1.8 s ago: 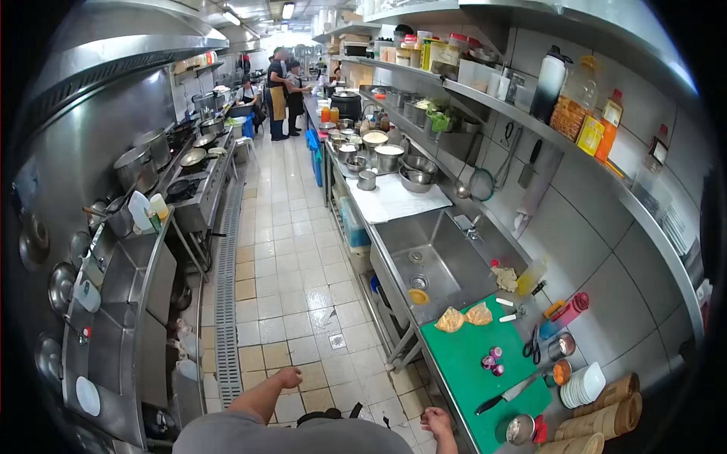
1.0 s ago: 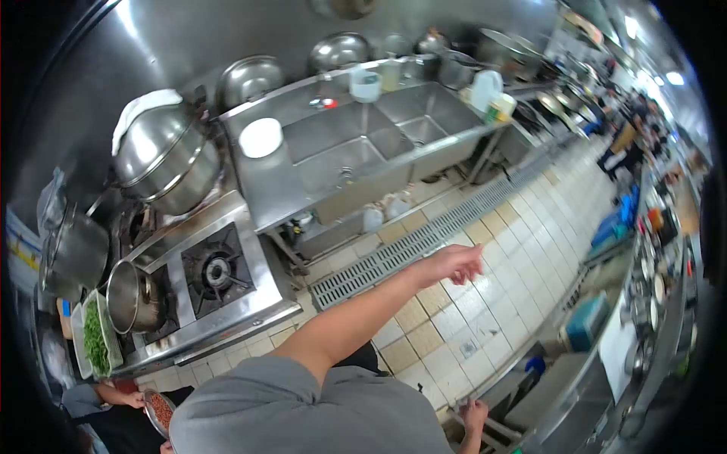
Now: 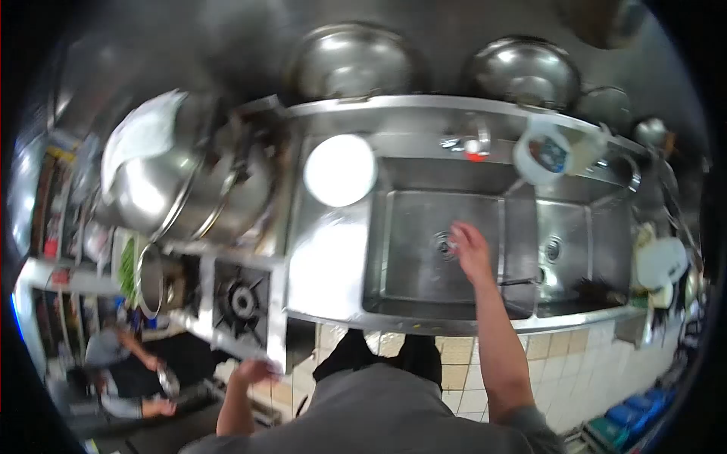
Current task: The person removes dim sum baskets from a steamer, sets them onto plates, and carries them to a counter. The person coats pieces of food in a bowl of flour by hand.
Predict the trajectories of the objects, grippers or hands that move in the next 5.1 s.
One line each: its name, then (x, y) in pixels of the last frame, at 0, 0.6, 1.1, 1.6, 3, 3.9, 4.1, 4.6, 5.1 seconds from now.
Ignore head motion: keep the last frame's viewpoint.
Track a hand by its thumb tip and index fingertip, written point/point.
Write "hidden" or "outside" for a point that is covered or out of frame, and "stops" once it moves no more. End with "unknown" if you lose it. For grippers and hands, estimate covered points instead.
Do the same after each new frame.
domed steel steamer lid: (153, 176) (153, 176) (153, 176) hidden (100, 177) (101, 180) (104, 182) (93, 185) (101, 172)
white towel: (139, 134) (139, 134) (139, 134) (139, 134) (68, 191) (73, 193) (75, 192) (63, 181) (75, 151)
bamboo basket of white dumplings: hidden hidden hidden hidden (144, 203) (128, 130) (230, 89) (331, 163) (330, 164)
left hand: (266, 358)/(278, 365) (269, 353)/(273, 354) (256, 284)/(263, 281) (448, 214)/(445, 191) (64, 201)/(66, 198) (64, 199)/(67, 193) (67, 197)/(67, 186) (64, 200)/(66, 189) (66, 180)/(69, 170)
right hand: (456, 232)/(454, 225) (450, 131)/(450, 141) (467, 172)/(466, 168) (508, 271)/(507, 267) (441, 211)/(440, 205) (127, 98)/(137, 101) (243, 46)/(255, 52) (360, 165)/(365, 170) (344, 162)/(355, 158)

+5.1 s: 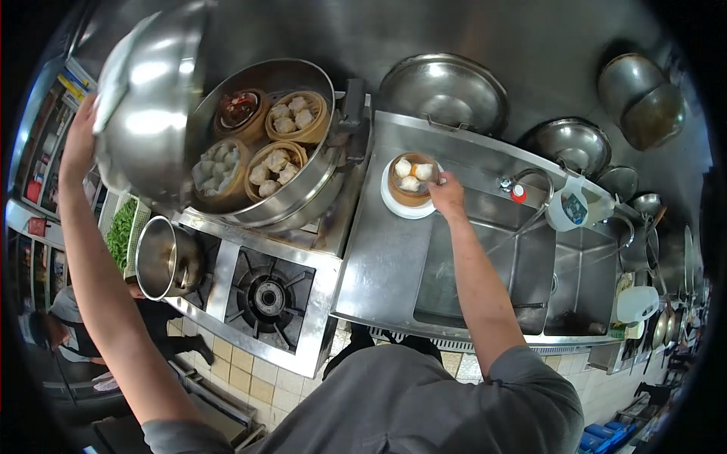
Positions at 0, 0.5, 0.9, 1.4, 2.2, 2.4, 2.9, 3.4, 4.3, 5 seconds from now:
domed steel steamer lid: (150, 108) (226, 121) (158, 106) (155, 115) (251, 134) stops
white towel: (117, 70) (198, 63) (123, 70) (108, 93) (214, 74) (214, 74) (214, 74) (214, 74) (214, 74) (234, 69)
bamboo basket of white dumplings: (413, 178) (386, 271) (381, 274) (381, 274) (381, 274) (381, 274) (380, 274) (372, 287) stops
white plate: (408, 200) (408, 200) (414, 184) (499, 221) (499, 255) (497, 247) (487, 248) (391, 288) (377, 290) (377, 290)
white plate: hidden hidden hidden (413, 186) (413, 186) (413, 186) (413, 186) (413, 186) (413, 186) (499, 246)
left hand: (98, 101)/(103, 90) (170, 62)/(167, 50) (108, 92)/(114, 86) (91, 111)/(96, 108) (198, 109)/(184, 104) (336, 280)/(337, 276) (372, 292)/(364, 279) (357, 301)/(352, 286) (358, 300)/(350, 301) (210, 70)/(212, 52)
right hand: (434, 181)/(441, 180) (407, 263)/(409, 254) (440, 189)/(450, 195) (519, 223)/(517, 218) (522, 246)/(520, 242) (517, 235)/(515, 232) (502, 254)/(497, 243) (413, 282)/(414, 275) (437, 189)/(444, 189) (511, 240)/(517, 232)

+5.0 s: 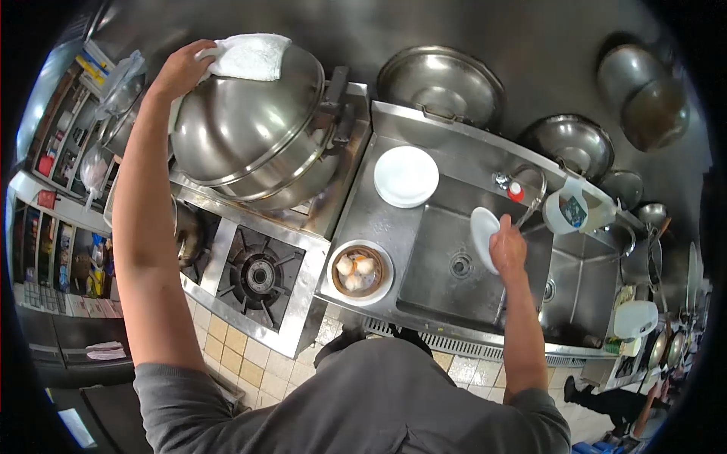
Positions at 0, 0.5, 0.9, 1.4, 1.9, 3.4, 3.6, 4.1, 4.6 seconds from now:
domed steel steamer lid: (244, 116) (159, 90) (152, 100) (148, 98) (155, 99) (249, 112) stops
white towel: (239, 57) (125, 68) (113, 92) (116, 82) (117, 84) (228, 59) stops
bamboo basket of chicken feet: (238, 98) (238, 98) (238, 98) (238, 98) (238, 98) (238, 98) (238, 98) (238, 98) (416, 171)
white plate: (486, 239) (417, 177) (410, 179) stops
left hand: (212, 57)/(215, 42) (109, 87)/(115, 78) (99, 111)/(101, 100) (94, 115)/(99, 104) (97, 114)/(102, 103) (210, 256)/(218, 255) (301, 304)/(300, 297) (338, 279)/(340, 277) (342, 288)/(341, 272)
right hand: (498, 234)/(505, 226) (444, 183)/(445, 181) (543, 198)/(537, 195) (283, 42)/(294, 36) (257, 85)/(268, 82) (508, 204)/(505, 203) (513, 199)/(507, 199) (482, 170)/(474, 174) (440, 196)/(438, 191)

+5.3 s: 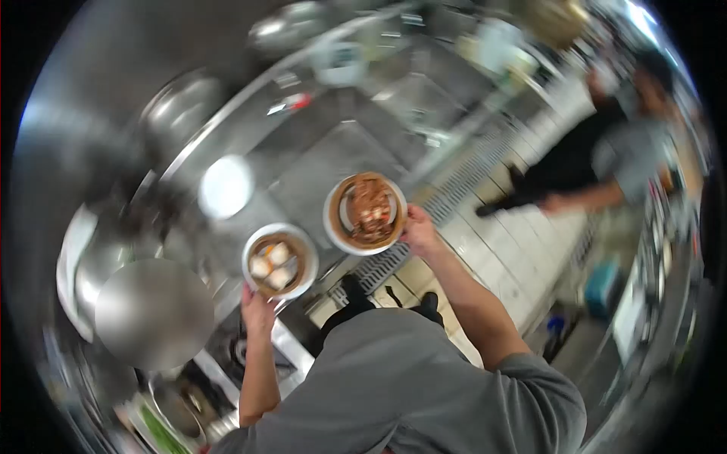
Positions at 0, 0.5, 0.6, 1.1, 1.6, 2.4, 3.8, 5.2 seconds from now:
bamboo basket of white dumplings: (277, 263) (497, 261) (533, 252) (628, 231) (640, 175) (613, 86) (623, 77) hidden
bamboo basket of chicken feet: (367, 210) (563, 323) (582, 326) (626, 312) (652, 233) (642, 116) (636, 96) hidden
white plate: (281, 263) (490, 266) (525, 256) (622, 235) (635, 177) (611, 89) (621, 78) hidden
white plate: (365, 215) (551, 323) (570, 327) (617, 311) (645, 235) (638, 120) (634, 99) hidden
left hand: (261, 287)/(252, 276) (495, 278)/(492, 262) (533, 265)/(529, 254) (627, 227)/(626, 223) (638, 173)/(637, 167) (613, 87)/(610, 83) (621, 72)/(620, 72) (624, 101)/(624, 104)
right hand: (396, 215)/(392, 208) (561, 342)/(563, 335) (575, 346)/(576, 340) (622, 331)/(624, 328) (653, 247)/(652, 245) (644, 126)/(643, 125) (636, 100)/(636, 104) (584, 58)/(584, 59)

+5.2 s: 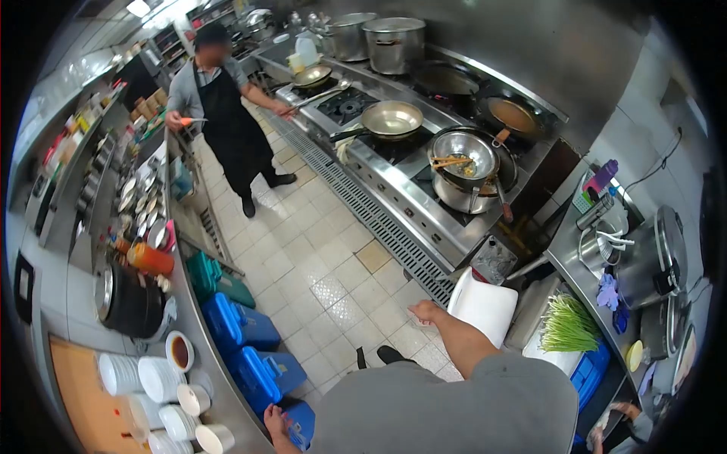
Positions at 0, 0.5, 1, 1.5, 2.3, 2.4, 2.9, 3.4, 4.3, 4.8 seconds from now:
sieve of yellowish crumbs: (129, 199) (129, 199) (129, 199) (129, 199) (129, 196) (127, 197) (126, 193) (126, 180) hidden hidden
sieve of cream-white flour: (131, 186) (131, 186) (131, 186) (131, 186) (131, 186) (131, 186) (131, 186) (128, 164) (129, 184) (129, 184)
sieve of bright white starch: hidden hidden hidden hidden hidden hidden hidden (124, 185) (131, 200) (135, 168)
left hand: (275, 407)/(273, 404) (244, 352)/(249, 354) (208, 255)/(212, 257) (164, 196)/(165, 197) (126, 199)/(128, 200) (126, 198)/(128, 200) (123, 194)/(126, 197) (127, 180)/(129, 179) (100, 201)/(101, 203) (142, 157)/(143, 156)
right hand: (414, 311)/(418, 320) (368, 284)/(375, 292) (332, 235)/(333, 239) (181, 163)/(183, 162) (166, 153)/(168, 154) (151, 157)/(153, 159) (135, 175)/(136, 176) (133, 154)/(134, 154) (130, 163)/(130, 163) (128, 175)/(124, 178)

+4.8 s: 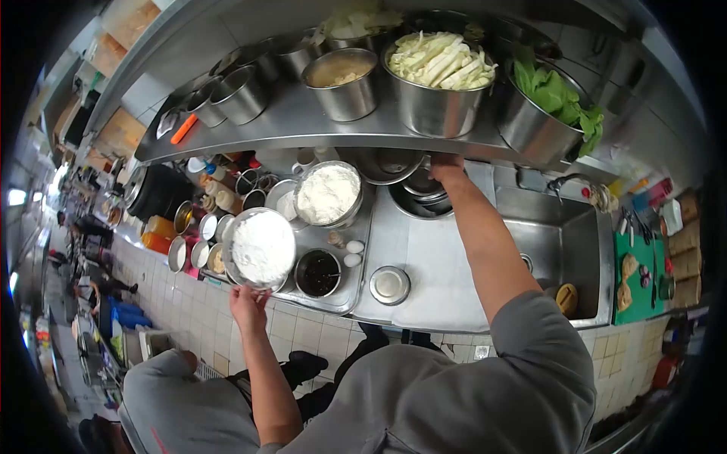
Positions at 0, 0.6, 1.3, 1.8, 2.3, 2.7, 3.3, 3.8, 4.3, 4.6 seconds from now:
sieve of bright white starch: (261, 247) (364, 266) (457, 270) (472, 250) stops
small steel bowl: (424, 182) (427, 171) (436, 173) (563, 303) (548, 271) (568, 246) (581, 243) (561, 258) (581, 214) (640, 169)
pale purple cloth: hidden hidden hidden hidden (619, 142) (619, 142) (619, 142) (619, 142) (631, 126) (651, 149)
left hand: (248, 284)/(245, 287) (333, 295)/(329, 297) (434, 290)/(427, 289) (452, 284)/(446, 280) (536, 281)/(532, 263) (559, 260)/(554, 246) (575, 254)/(568, 243) (556, 263)/(554, 259) (587, 232)/(584, 226) (638, 167)/(634, 169)
right hand: (431, 172)/(437, 152) (443, 172)/(445, 159) (459, 165)/(458, 156) (576, 308)/(574, 306) (563, 233)/(562, 239) (559, 196)/(556, 198) (570, 195)/(568, 202) (559, 205)/(558, 202) (630, 136)/(628, 138) (649, 166)/(646, 149)

